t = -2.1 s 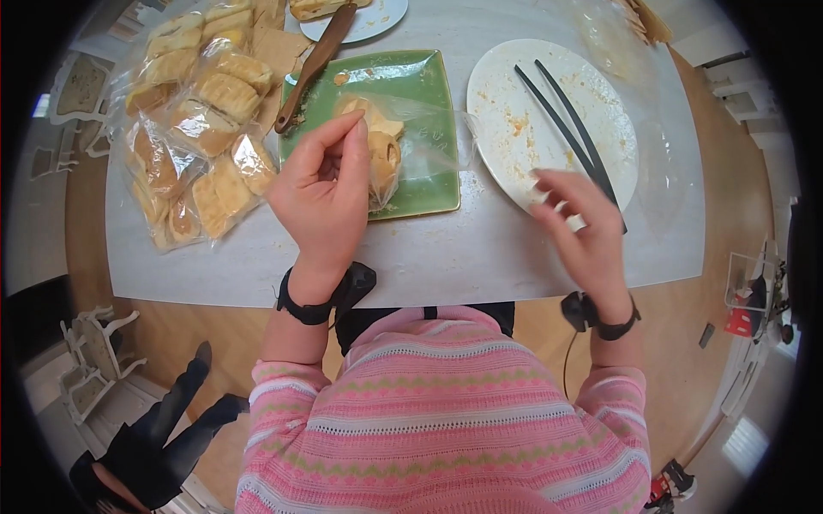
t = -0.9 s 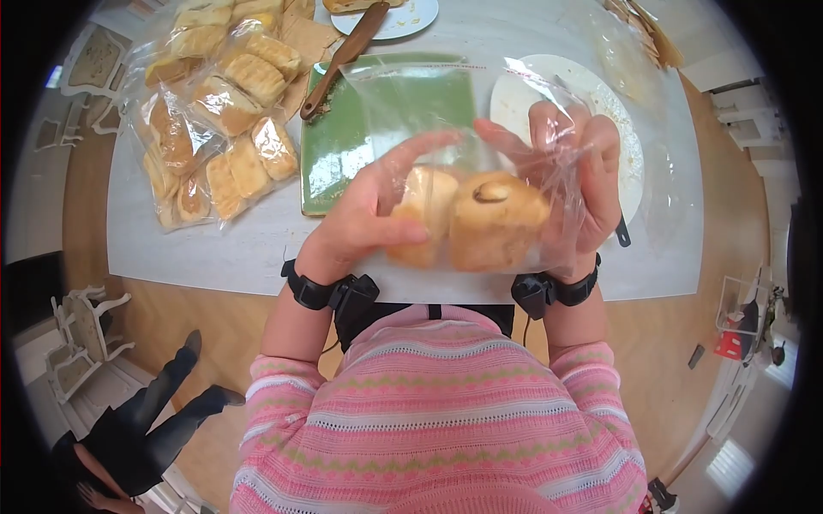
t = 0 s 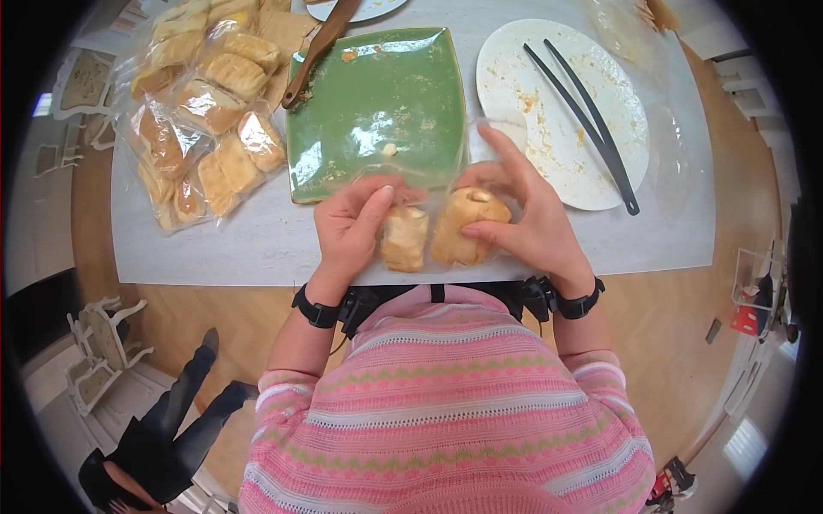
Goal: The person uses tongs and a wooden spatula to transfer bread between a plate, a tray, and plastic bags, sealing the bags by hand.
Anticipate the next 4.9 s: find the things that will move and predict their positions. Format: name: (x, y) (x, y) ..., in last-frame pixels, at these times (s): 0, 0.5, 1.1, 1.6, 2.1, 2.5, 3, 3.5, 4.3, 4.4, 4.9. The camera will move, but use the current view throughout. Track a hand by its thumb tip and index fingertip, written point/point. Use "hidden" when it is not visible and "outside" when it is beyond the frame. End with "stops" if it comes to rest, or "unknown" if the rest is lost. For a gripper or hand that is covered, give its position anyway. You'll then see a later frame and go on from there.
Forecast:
clear zip bag with two bread pieces: (444, 212) (436, 200) (440, 199) (438, 196) (424, 216) (443, 216) (205, 107) (156, 80) (166, 73) (168, 72) (164, 62)
left hand: (391, 198)/(398, 179) (333, 193)/(368, 168) (340, 182)/(354, 171) (361, 173)/(343, 175) (379, 205)/(363, 219) (372, 203)/(376, 195) (124, 148)/(140, 133) (107, 99)/(117, 94) (126, 80)/(130, 87) (128, 83)/(126, 92) (149, 69)/(115, 69)
right hand: (467, 229)/(485, 127) (526, 176)/(519, 162) (544, 179)/(530, 170) (568, 182)/(544, 173) (448, 202)/(446, 186) (507, 199)/(507, 192) (497, 140)/(482, 131) (459, 155)/(450, 149) (460, 174)/(454, 167) (461, 174)/(453, 168) (523, 170)/(514, 160)

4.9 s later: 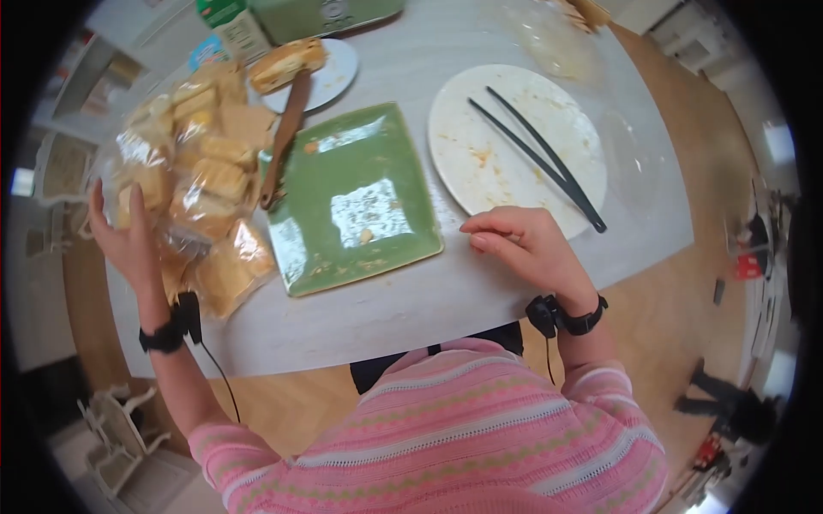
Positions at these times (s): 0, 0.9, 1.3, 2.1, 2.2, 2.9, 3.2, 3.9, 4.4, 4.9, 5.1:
clear zip bag: (633, 161) (633, 161) (645, 157) (412, 205) (397, 214) (376, 209) (358, 205) (348, 199) (345, 209) (354, 232) (380, 250)
left hand: (132, 186)/(98, 183) (262, 216)/(240, 182) (270, 238)/(257, 205) (396, 238)/(375, 187) (374, 238)/(360, 199) (326, 241)/(354, 200) (306, 246)/(350, 197) (328, 255)/(346, 205) (303, 261)/(254, 238) (316, 274)/(312, 262) (326, 279)/(324, 261)
right hand: (486, 234)/(476, 226) (623, 177)/(621, 171) (649, 166)/(644, 165) (437, 230)/(425, 224) (415, 236)/(405, 228) (368, 274)/(356, 253) (361, 274)/(354, 218) (355, 242)/(348, 230) (364, 251)/(350, 247) (372, 266)/(355, 261) (393, 246)/(373, 240)

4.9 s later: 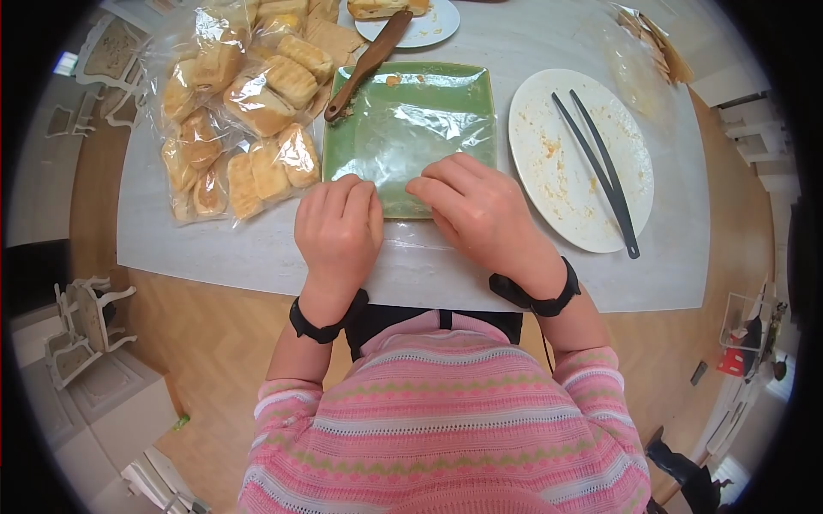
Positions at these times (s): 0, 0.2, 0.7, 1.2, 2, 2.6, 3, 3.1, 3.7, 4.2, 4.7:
clear zip bag: (422, 167) (439, 195) (448, 181) stops
toasted raisin bread sandwich: (387, 6) (387, 6) (387, 6) (387, 6) (387, 6) (404, 17) (410, 13) (410, 12) (413, 14) (410, 17) (403, 18)
black tongs: (599, 167) (599, 167) (595, 154) (599, 141) outside (498, 14) (508, 31) (506, 32) (517, 42) (516, 45) (504, 43)
wooden spatula: (368, 63) (368, 63) (368, 63) (368, 63) (373, 59) (345, 51) (350, 46) (351, 46) (354, 54) (362, 61) (366, 63)
left hand: (368, 195)/(371, 181) (374, 206)/(381, 185) (397, 210)/(398, 192) (410, 226)/(408, 191) (344, 94)/(342, 75) (324, 65)/(324, 51) (329, 57)/(331, 43) (331, 57)/(332, 43) (327, 66)/(329, 55) (329, 73)/(332, 62) (326, 78)/(331, 66)
right hand: (437, 201)/(424, 190) (464, 190)/(451, 174) (620, 192)/(632, 166) (619, 201)/(623, 185) outside (529, 14)/(524, 21) (537, 33)/(539, 46) (536, 35)/(540, 49) (541, 35)/(542, 56) (545, 42)/(543, 61) (533, 43)/(532, 60)

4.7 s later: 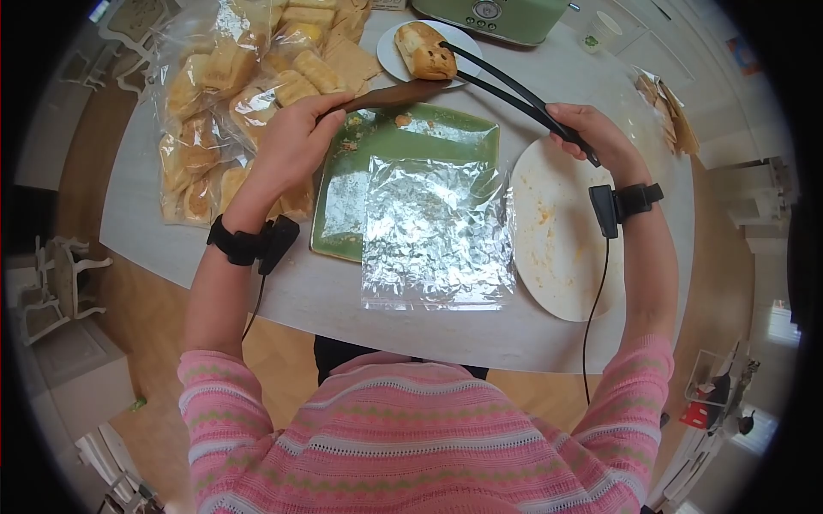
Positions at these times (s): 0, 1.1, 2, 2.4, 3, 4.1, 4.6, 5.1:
clear zip bag: (437, 234) (437, 234) (437, 234) (437, 234) (437, 234) (435, 231) (418, 225) (411, 185)
toasted raisin bread sandwich: (426, 51) (429, 49) (437, 49) (456, 51) (468, 52) (493, 174) (482, 196) (471, 235)
black tongs: (521, 98) (523, 95) (509, 92) (526, 101) (539, 116) (559, 258) (551, 276) (539, 303)
wooden spatula: (381, 98) (352, 91) (352, 92) (373, 89) (399, 80) (395, 110) stops
left hand: (338, 112)/(345, 98) (319, 110)/(322, 94) (324, 112)/(324, 96) (355, 111)/(348, 95) (379, 118)/(363, 86) (412, 284)/(418, 267) (413, 251)/(414, 243) (412, 205)/(412, 196)
right hand: (552, 108)/(547, 124) (553, 104)/(547, 120) (532, 102)/(533, 123) (554, 118)/(556, 140) (570, 140)/(569, 163) (589, 301)/(576, 312) (582, 318)/(568, 319) (571, 337)/(559, 326)

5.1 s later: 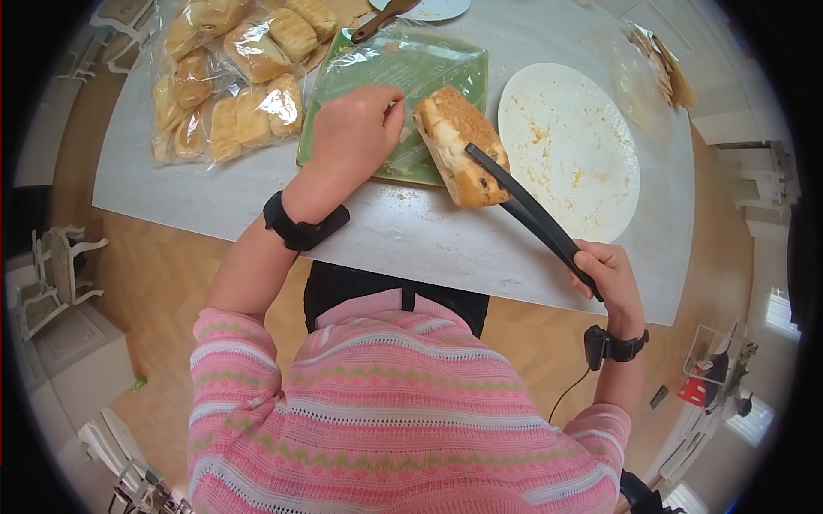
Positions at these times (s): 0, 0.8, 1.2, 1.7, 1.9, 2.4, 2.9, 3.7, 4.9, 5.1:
clear zip bag: (399, 96) (403, 131) (396, 134) (401, 127) (402, 112) (414, 109) (401, 125) (391, 131) (384, 132) (382, 133)
toasted raisin bread sandwich: (462, 146) (443, 106) (441, 104) (439, 100) (444, 101) (449, 109) (422, 106) (393, 108) (350, 104) (348, 106)
black tongs: (538, 218) (521, 171) (523, 170) (526, 168) (534, 165) (548, 175) (518, 178) (481, 198) (452, 192) (448, 194)
left hand: (398, 105)/(398, 97) (422, 161)/(431, 151) (405, 212)/(421, 172) (391, 160)/(398, 152) (401, 129)/(409, 120) (408, 109)/(418, 99) (400, 171)/(403, 163) (399, 176)/(401, 169) (388, 196)/(393, 196) (384, 198)/(388, 197)
right hand: (575, 254)/(562, 246) (559, 205)/(545, 207) unknown

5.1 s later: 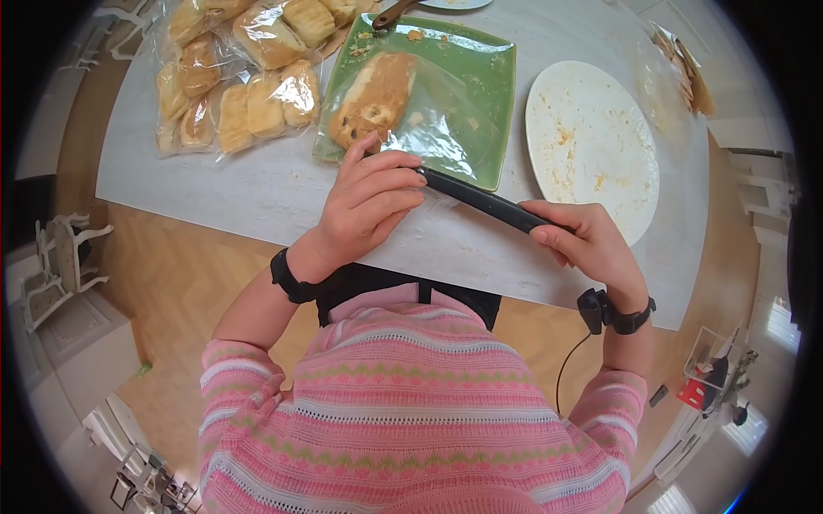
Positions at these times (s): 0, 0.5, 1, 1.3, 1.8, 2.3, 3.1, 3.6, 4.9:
clear zip bag: (406, 128) (410, 127) (425, 110) (444, 138) (509, 156) (499, 127) (510, 179) (497, 180) (465, 200)
toasted raisin bread sandwich: (373, 99) (382, 101) (396, 106) (423, 144) (438, 134) (453, 124) (479, 230) (486, 216) (446, 220)
black tongs: (478, 199) (595, 181) (611, 167) (605, 167) (620, 163) stops
left hand: (409, 198)/(414, 199) (391, 179)/(396, 161) (365, 156)/(358, 154) (358, 144)/(340, 136) (459, 171)/(449, 157) (526, 231)/(539, 221) (436, 150)/(446, 149) (404, 140)/(413, 110) (368, 157)/(373, 171)
right hand: (538, 234)/(527, 212) (633, 244)/(626, 219) (619, 228)/(637, 205) (611, 223)/(629, 199) (512, 256)/(550, 174) (563, 181)/(538, 130) (615, 183)/(576, 157) (600, 178)/(570, 161) (593, 213)/(579, 222)

